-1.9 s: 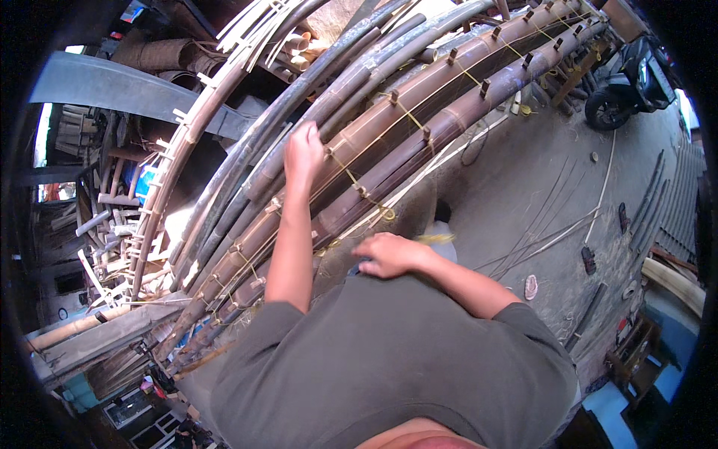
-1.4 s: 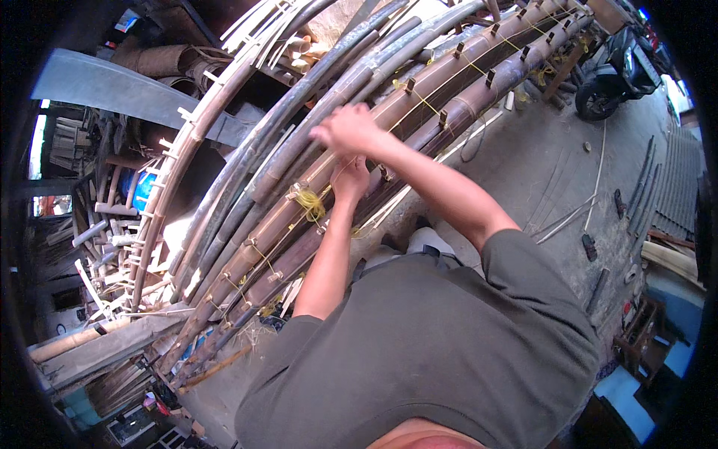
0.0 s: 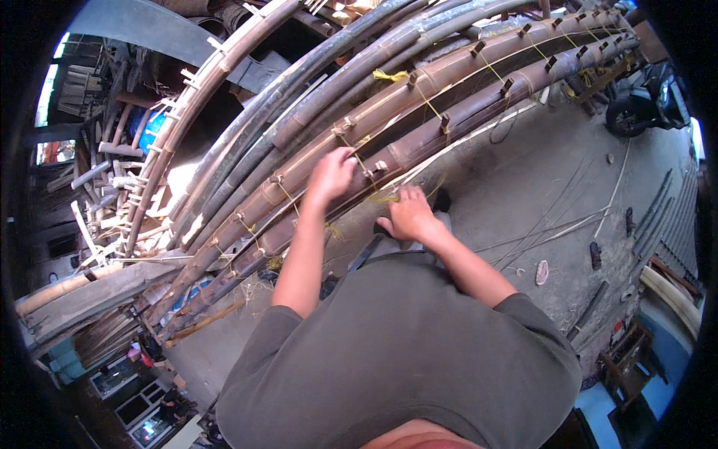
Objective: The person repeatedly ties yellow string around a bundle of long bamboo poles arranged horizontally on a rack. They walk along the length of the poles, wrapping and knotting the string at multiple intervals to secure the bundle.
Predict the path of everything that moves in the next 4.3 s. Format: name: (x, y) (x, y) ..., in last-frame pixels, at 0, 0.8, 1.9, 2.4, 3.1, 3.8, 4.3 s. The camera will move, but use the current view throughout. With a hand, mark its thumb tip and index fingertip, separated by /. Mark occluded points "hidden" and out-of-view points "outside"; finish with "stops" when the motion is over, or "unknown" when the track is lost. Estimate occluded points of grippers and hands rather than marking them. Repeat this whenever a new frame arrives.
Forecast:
yellow string: (358, 161) (350, 148) (353, 155) stops
yellow string: (289, 199) (289, 199) (291, 202) (289, 191) (295, 197) (302, 191) (302, 191)
yellow string: (251, 232) (251, 232) (251, 232) (251, 232) (253, 231) (255, 230) (270, 226)
left hand: (348, 156)/(348, 150) (352, 149)/(354, 147) (276, 183)/(282, 183) (299, 189)/(302, 184) (282, 132)/(275, 131) (263, 226)/(265, 215) (252, 218)/(261, 216)
right hand: (383, 214)/(392, 198) (320, 136)/(338, 124) (312, 245)/(308, 244) (269, 172)/(285, 162) (311, 256)/(321, 252) (218, 219)/(233, 205) (267, 270)/(282, 270)

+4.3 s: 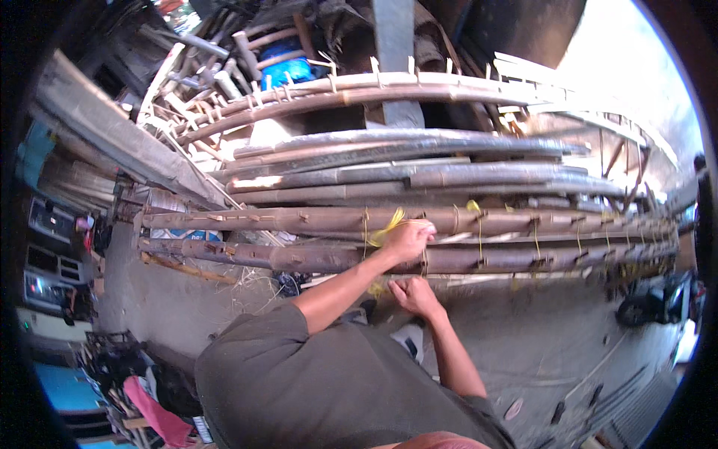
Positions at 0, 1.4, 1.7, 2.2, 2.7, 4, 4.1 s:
long thin bamboo strip: hidden hidden hidden hidden (488, 395) (484, 384) (504, 384)
yellow string: (366, 233) (364, 225) (349, 261) (361, 244) hidden hidden hidden
left hand: (431, 228)/(433, 233) (371, 245)/(371, 247) (365, 248)/(372, 249) (375, 183)/(375, 184) (376, 177)/(372, 171) (476, 340)/(480, 333) (477, 341)/(480, 334)
right hand: (391, 284)/(401, 293) (368, 180)/(371, 201) (338, 294)/(348, 296) (331, 295)/(343, 301) (415, 332)/(418, 334) (461, 387)/(459, 388) (476, 383)/(473, 382)

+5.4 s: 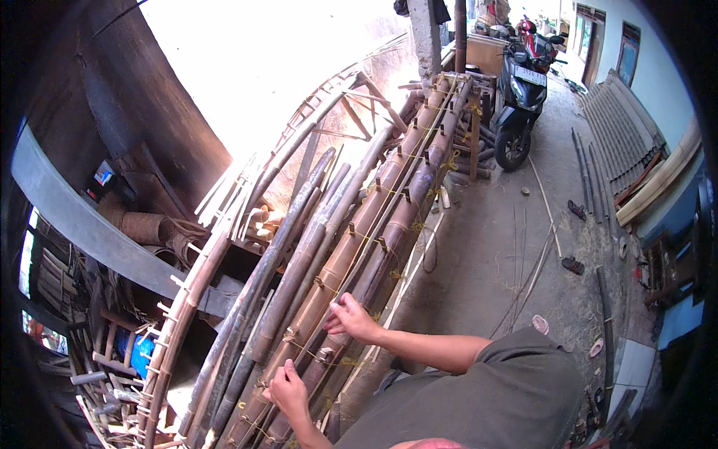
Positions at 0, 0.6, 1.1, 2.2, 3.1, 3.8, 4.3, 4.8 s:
long thin bamboo strip: (350, 275) (388, 205) (477, 120) (444, 95) (445, 90) (360, 260) stops
yellow string: hidden hidden (479, 78) (453, 87) (453, 84) (448, 96) stops
left hand: (289, 362)/(292, 375) (294, 289)/(287, 296) (453, 134)/(446, 135) (443, 105)/(442, 107) (446, 103)/(444, 107) (426, 92)/(423, 95) (454, 88)/(449, 89) (451, 82)/(451, 86)
right hand: (333, 304)/(332, 305) (424, 263)/(421, 270) (504, 181)/(501, 186) (468, 117)/(467, 122) (456, 91)/(462, 97) (472, 107)/(469, 108) (437, 79)/(436, 84) (474, 93)/(478, 98)

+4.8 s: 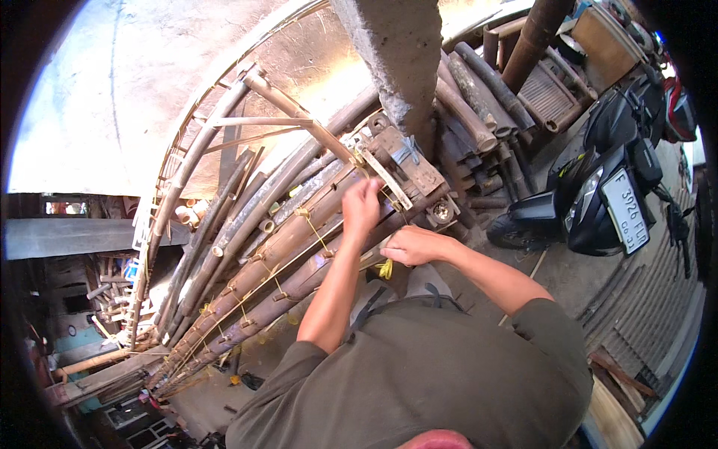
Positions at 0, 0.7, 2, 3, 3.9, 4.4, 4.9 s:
yellow string: (385, 196) (373, 183) stops
yellow string: (218, 327) (218, 327) (218, 327) (218, 327) (218, 331) (205, 340) (218, 327)
left hand: (375, 180)/(378, 181) (238, 226)/(239, 221) (260, 217)/(258, 213) (247, 293)/(251, 289) (231, 316)/(231, 309) (223, 315)/(226, 309) (204, 277)/(208, 272)
right hand: (387, 254)/(401, 257) (307, 317)/(307, 310) (292, 322)/(293, 317) (257, 346)/(270, 348) (237, 332)/(233, 334) (195, 343)/(211, 344) (242, 355)/(248, 353)

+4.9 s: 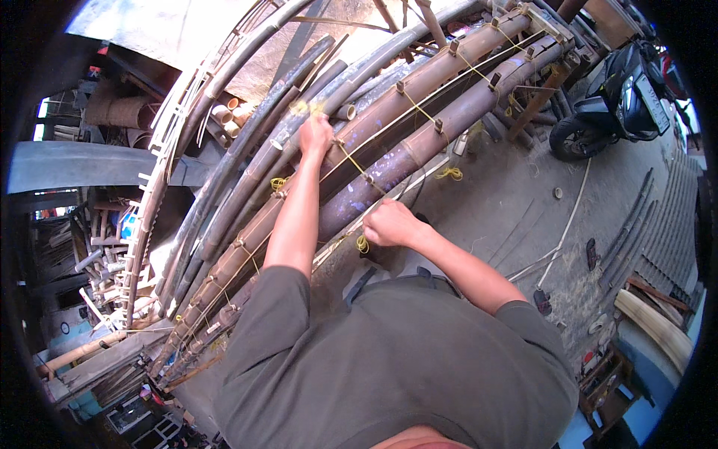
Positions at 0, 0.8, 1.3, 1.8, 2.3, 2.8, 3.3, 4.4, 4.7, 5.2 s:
yellow string: (221, 294) (221, 294) (221, 294) (221, 294) (250, 267) (251, 259) (252, 265) (251, 258) stops
yellow string: hidden hidden (218, 285) (218, 285) (218, 285) (218, 285) (218, 285) (221, 291) (229, 297) (223, 291)
yellow string: (278, 191) (289, 212) (291, 233) (298, 209) stops
left hand: (318, 106)/(319, 107) (299, 200)/(297, 194) (287, 197)/(294, 195) (282, 151)/(284, 153) (249, 248)/(253, 243) (260, 245)/(264, 240) (227, 207)/(237, 205) (231, 277)/(237, 271) (219, 275)/(227, 273) (200, 248)/(202, 240)
right hand: (369, 232)/(378, 227) (261, 188)/(279, 180) (285, 281)/(305, 275) (301, 264)/(321, 264) (282, 289)/(278, 289) (220, 233)/(238, 228) (271, 304)/(285, 303) (184, 269)/(196, 280) (238, 333)/(248, 332) (240, 337)/(239, 327)

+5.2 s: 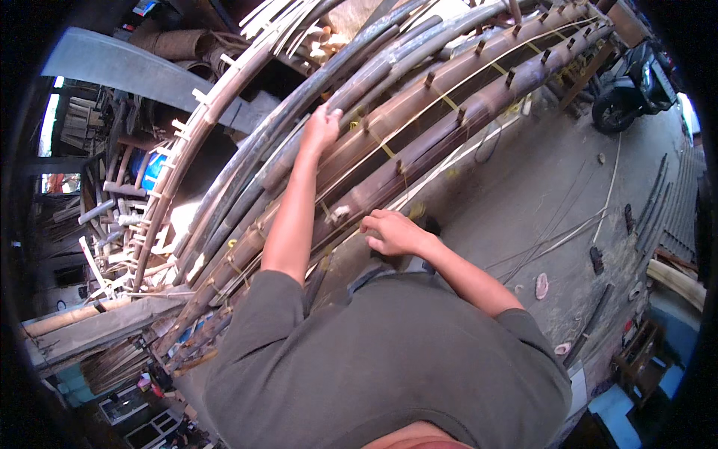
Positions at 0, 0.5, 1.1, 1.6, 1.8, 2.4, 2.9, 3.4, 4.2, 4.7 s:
yellow string: (234, 267) (234, 267) (234, 267) (234, 267) (234, 267) (234, 267) (234, 267) (239, 275) (242, 281) (244, 269)
left hand: (333, 108)/(329, 105) (326, 194)/(322, 186) (308, 180)/(316, 180) (280, 157)/(283, 162) (264, 228)/(267, 227) (280, 235)/(283, 233) (246, 182)/(248, 177) (245, 268)/(248, 262) (245, 266)/(250, 263) (224, 215)/(226, 213)
right hand: (371, 241)/(369, 228) (253, 190)/(263, 199) (319, 255)/(341, 255) (357, 241)/(349, 238) (301, 272)/(293, 280) (232, 206)/(234, 220) (278, 293)/(287, 293) (276, 279)/(268, 283) (264, 316)/(277, 315) (267, 306)/(267, 301)

